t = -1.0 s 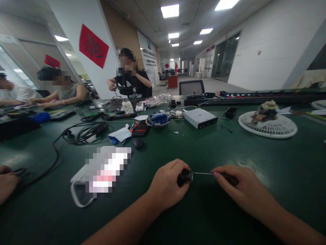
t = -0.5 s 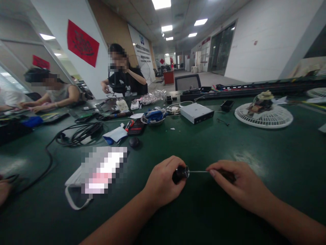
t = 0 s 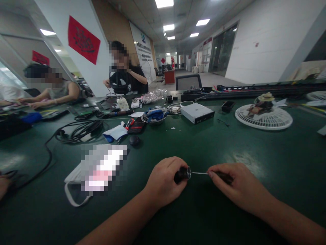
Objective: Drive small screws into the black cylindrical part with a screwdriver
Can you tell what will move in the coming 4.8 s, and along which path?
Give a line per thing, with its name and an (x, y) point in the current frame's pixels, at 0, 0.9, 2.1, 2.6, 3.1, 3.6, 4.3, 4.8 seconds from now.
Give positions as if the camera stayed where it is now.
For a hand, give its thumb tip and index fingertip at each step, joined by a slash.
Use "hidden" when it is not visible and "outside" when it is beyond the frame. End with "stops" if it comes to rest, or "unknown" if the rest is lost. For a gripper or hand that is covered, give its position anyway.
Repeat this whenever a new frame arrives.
black cylindrical part: (182, 175) (182, 174) (179, 173) (179, 174) (180, 173) (180, 173) (182, 168) (179, 167)
small round metal cap: (189, 173) (189, 173) (186, 171) (187, 172) (187, 172) (187, 171) (188, 167) (184, 166)
left hand: (184, 178)/(188, 170) (183, 179)/(188, 169) (181, 177)/(185, 168) (183, 177)/(187, 169) (183, 176)/(187, 169) (182, 176)/(188, 168) (185, 173)/(190, 161) (179, 169)/(187, 160)
right hand: (210, 175)/(207, 181) (209, 171)/(205, 172) (210, 176)/(202, 172) (211, 175)/(205, 174) (210, 172)/(204, 171) (211, 172)/(205, 172) (211, 171)/(206, 174) (208, 174)/(204, 178)

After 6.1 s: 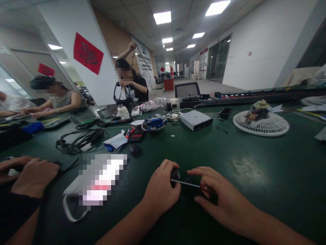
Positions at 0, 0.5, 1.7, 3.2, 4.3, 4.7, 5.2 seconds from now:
black cylindrical part: (174, 176) (178, 182) (196, 204) (177, 178) (178, 180) (179, 184) (176, 174)
red and black screwdriver: (198, 186) (204, 182) (207, 175) (210, 181) (209, 182) (209, 187) (208, 181)
small round metal cap: (186, 181) (184, 180) (201, 205) (184, 177) (186, 178) (186, 182) (188, 171)
left hand: (173, 182)/(179, 169) (180, 186)/(189, 175) (197, 204)/(208, 201) (179, 181)/(184, 174) (181, 181)/(188, 173) (181, 182)/(191, 175) (176, 175)/(183, 164)
right hand: (199, 198)/(207, 199) (202, 187)/(201, 190) (201, 202)/(208, 197) (210, 185)/(200, 180) (208, 181)/(199, 180) (205, 186)/(197, 185) (207, 182)/(207, 189)

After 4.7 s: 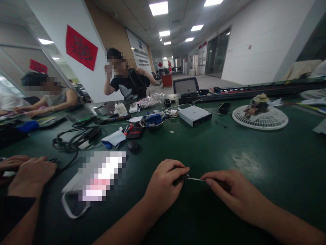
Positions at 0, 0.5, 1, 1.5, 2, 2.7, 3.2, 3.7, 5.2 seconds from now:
black cylindrical part: (179, 179) (176, 169) (175, 168) (176, 168) (180, 167) (191, 181) (196, 186) (198, 193) (176, 170)
red and black screwdriver: (209, 181) (207, 176) (210, 174) (210, 170) (204, 184) (210, 173) (211, 178) (209, 183) (209, 178)
small round metal cap: (186, 177) (187, 166) (187, 166) (187, 166) (194, 171) (203, 177) (202, 184) (203, 193) (183, 169)
left hand: (181, 177)/(191, 170) (176, 170)/(183, 160) (177, 171)/(181, 158) (177, 172)/(182, 158) (179, 171)/(184, 155) (186, 183)/(198, 175) (194, 191)/(204, 180) (196, 203)/(208, 185) (179, 173)/(180, 166)
right hand: (205, 181)/(197, 180) (207, 176)/(206, 183) (209, 174)/(207, 181) (209, 173)/(216, 185) (207, 188)/(198, 185) (209, 181)/(206, 181) (208, 185)/(213, 188) (207, 187)/(215, 193) (209, 182)/(198, 175)

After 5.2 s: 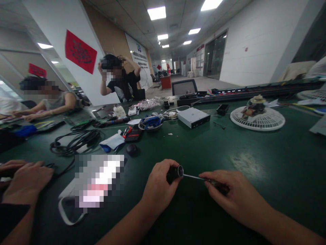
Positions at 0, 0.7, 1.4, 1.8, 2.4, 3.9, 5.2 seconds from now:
black cylindrical part: (174, 174) (176, 176) (177, 177) (177, 178) (178, 177) (175, 170) (195, 198)
red and black screwdriver: (207, 180) (207, 176) (207, 177) (206, 178) (206, 177) (207, 169) (207, 169)
small round metal cap: (181, 171) (183, 174) (185, 176) (184, 177) (189, 179) hidden (200, 197)
left hand: (178, 176)/(178, 168) (177, 178)/(181, 171) (179, 181)/(183, 174) (180, 181)/(184, 173) (180, 181)/(184, 173) (177, 174)/(180, 163) (198, 205)/(203, 190)
right hand: (207, 185)/(196, 178) (207, 180)/(199, 174) (205, 180)/(198, 178) (205, 181)/(198, 180) (205, 178)/(199, 179) (210, 183)/(207, 185) (205, 195)/(206, 190)

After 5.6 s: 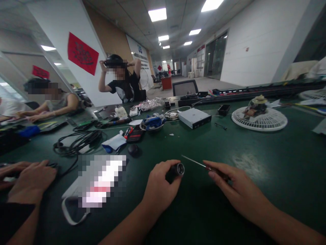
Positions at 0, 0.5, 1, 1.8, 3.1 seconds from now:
red and black screwdriver: (207, 167) (207, 174) stops
left hand: (179, 174)/(180, 163) (178, 176)/(180, 166) (178, 177)/(182, 168) (179, 175)/(182, 166) (181, 177)/(185, 168)
right hand: (210, 173)/(204, 166) (211, 178)/(203, 173) (213, 180)/(203, 176) (213, 180)/(204, 176) (212, 179)/(201, 172)

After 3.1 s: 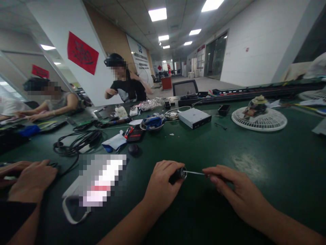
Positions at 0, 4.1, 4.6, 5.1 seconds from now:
black cylindrical part: (177, 175) (176, 178) (176, 155) (180, 159)
red and black screwdriver: (209, 175) (210, 168) (199, 155) (199, 159)
small round metal cap: (184, 173) (178, 178) (177, 154) (182, 159)
left hand: (181, 177)/(185, 168) (178, 172)/(177, 177) (178, 151)/(176, 156) (183, 155)/(180, 159)
right hand: (212, 179)/(201, 172) (210, 170)/(207, 168) (198, 154)/(195, 159) (198, 160)/(193, 163)

